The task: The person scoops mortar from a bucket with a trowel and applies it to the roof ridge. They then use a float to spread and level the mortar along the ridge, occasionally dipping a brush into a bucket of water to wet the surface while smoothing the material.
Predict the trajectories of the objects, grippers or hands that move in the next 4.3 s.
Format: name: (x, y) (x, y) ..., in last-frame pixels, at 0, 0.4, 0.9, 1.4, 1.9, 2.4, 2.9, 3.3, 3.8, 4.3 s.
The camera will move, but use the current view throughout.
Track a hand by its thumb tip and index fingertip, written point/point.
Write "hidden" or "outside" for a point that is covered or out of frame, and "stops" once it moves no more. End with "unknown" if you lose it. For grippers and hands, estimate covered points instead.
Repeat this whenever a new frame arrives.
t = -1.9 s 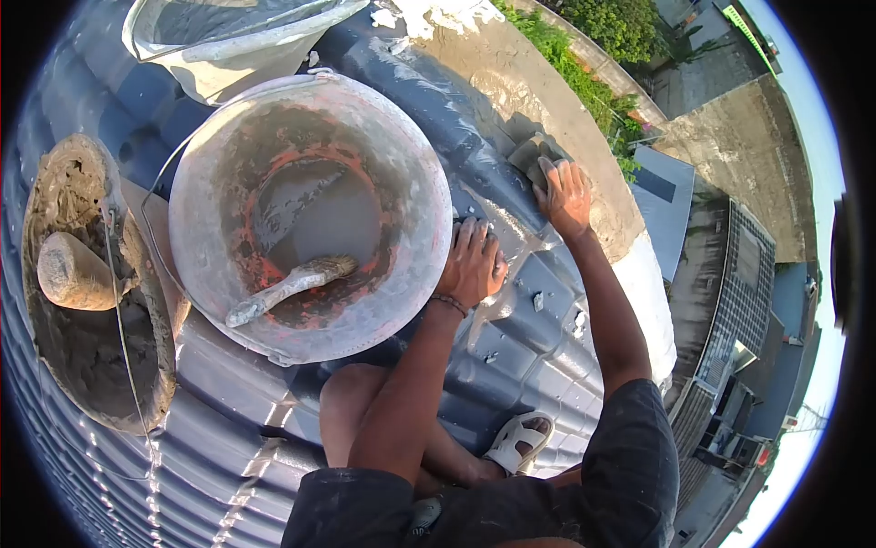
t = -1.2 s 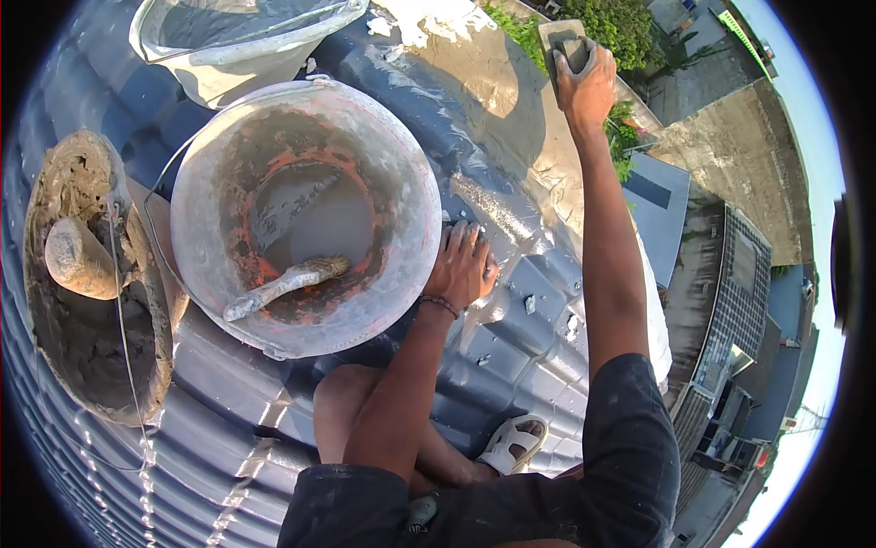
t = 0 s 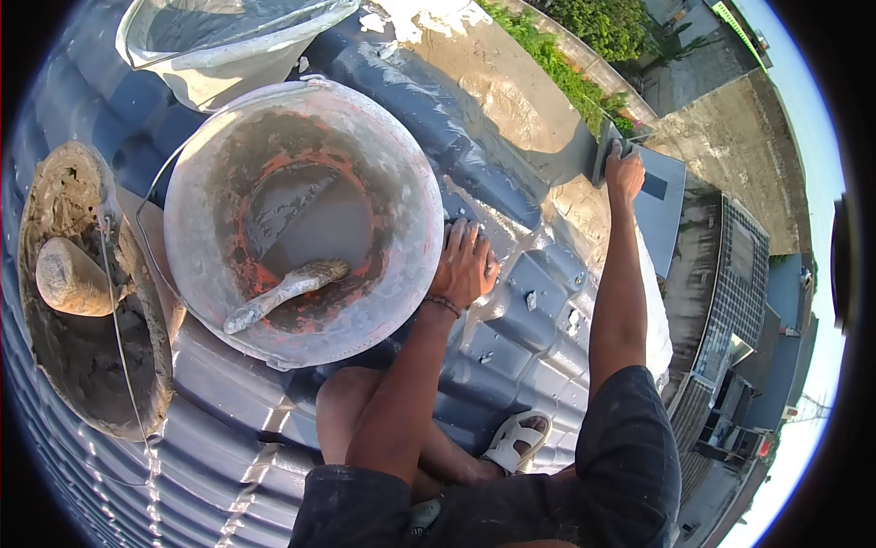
small grey hand float: (608, 151) (532, 103) (584, 239) (614, 148) (546, 167) (565, 99) (541, 36) (526, 77) (480, 51) (592, 172)
right hand: (613, 137)/(627, 146) (528, 103)/(557, 94) (578, 258)/(591, 239) (605, 159)/(619, 152) (552, 181)/(552, 166) (560, 112)/(575, 93) (526, 36)/(546, 17) (525, 74)/(552, 59) (486, 44)/(510, 45) (600, 160)/(614, 172)

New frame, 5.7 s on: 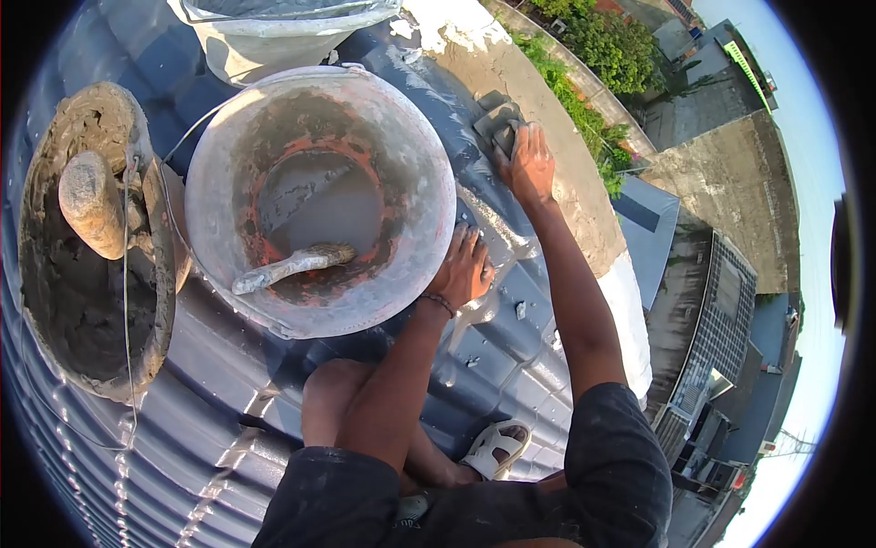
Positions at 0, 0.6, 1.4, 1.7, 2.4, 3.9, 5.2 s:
small grey hand float: (501, 130) (501, 130) (524, 77) (558, 87) (586, 192) (480, 91) (493, 55)
right hand: (498, 152)/(519, 127) (512, 145)/(500, 122) (517, 69)/(543, 56) (548, 72)/(573, 70) (584, 181)/(605, 183) (489, 107)/(490, 85) (488, 58)/(518, 55)

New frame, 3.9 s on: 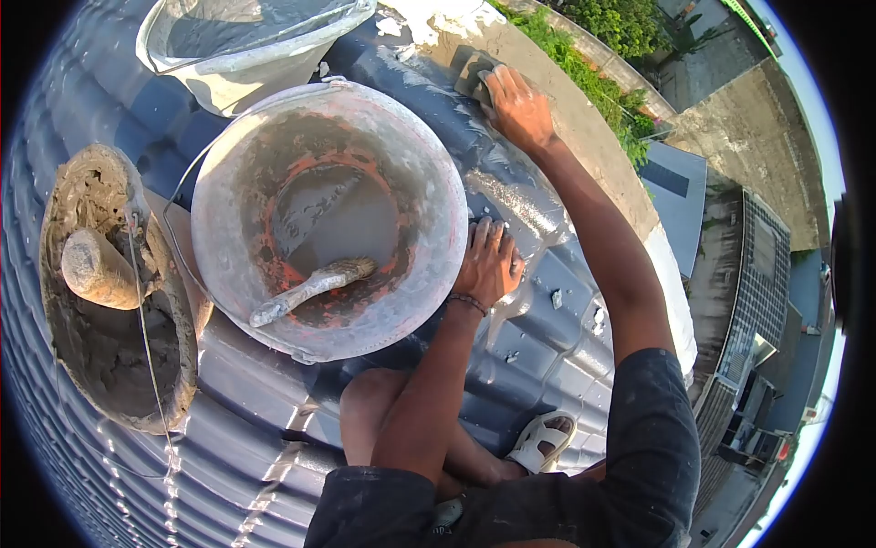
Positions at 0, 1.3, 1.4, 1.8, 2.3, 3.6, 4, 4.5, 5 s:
small grey hand float: (480, 78) (488, 38) (549, 79) (622, 192) (622, 202) (668, 177) (622, 244) (640, 197) (597, 193)
right hand: (493, 93)/(489, 70) (483, 42)/(514, 34) (549, 78)/(575, 78) (634, 180)/(643, 196) (619, 200)/(641, 201) (661, 184)/(676, 181) (619, 257)/(630, 243) (638, 208)/(654, 194) (596, 210)/(606, 187)

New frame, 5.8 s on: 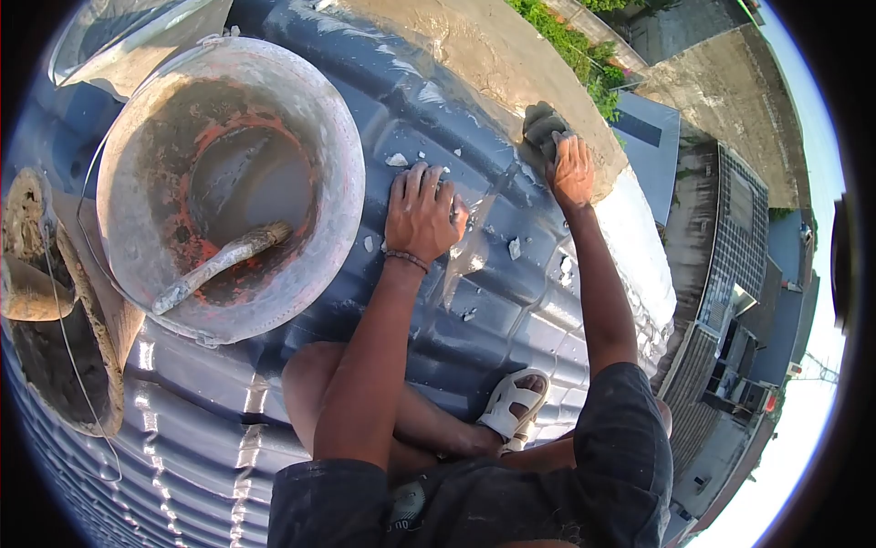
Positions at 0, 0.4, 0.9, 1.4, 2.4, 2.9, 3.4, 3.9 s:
small grey hand float: (547, 137) (567, 118) (529, 97) (510, 104) (459, 49) (458, 49) (457, 45) outside
right hand: (551, 158)/(555, 133) (560, 133)/(582, 112) (530, 116)/(533, 90) (515, 123)/(517, 100) (469, 66)/(473, 40) (471, 75)/(469, 38) (464, 68)/(471, 37) outside

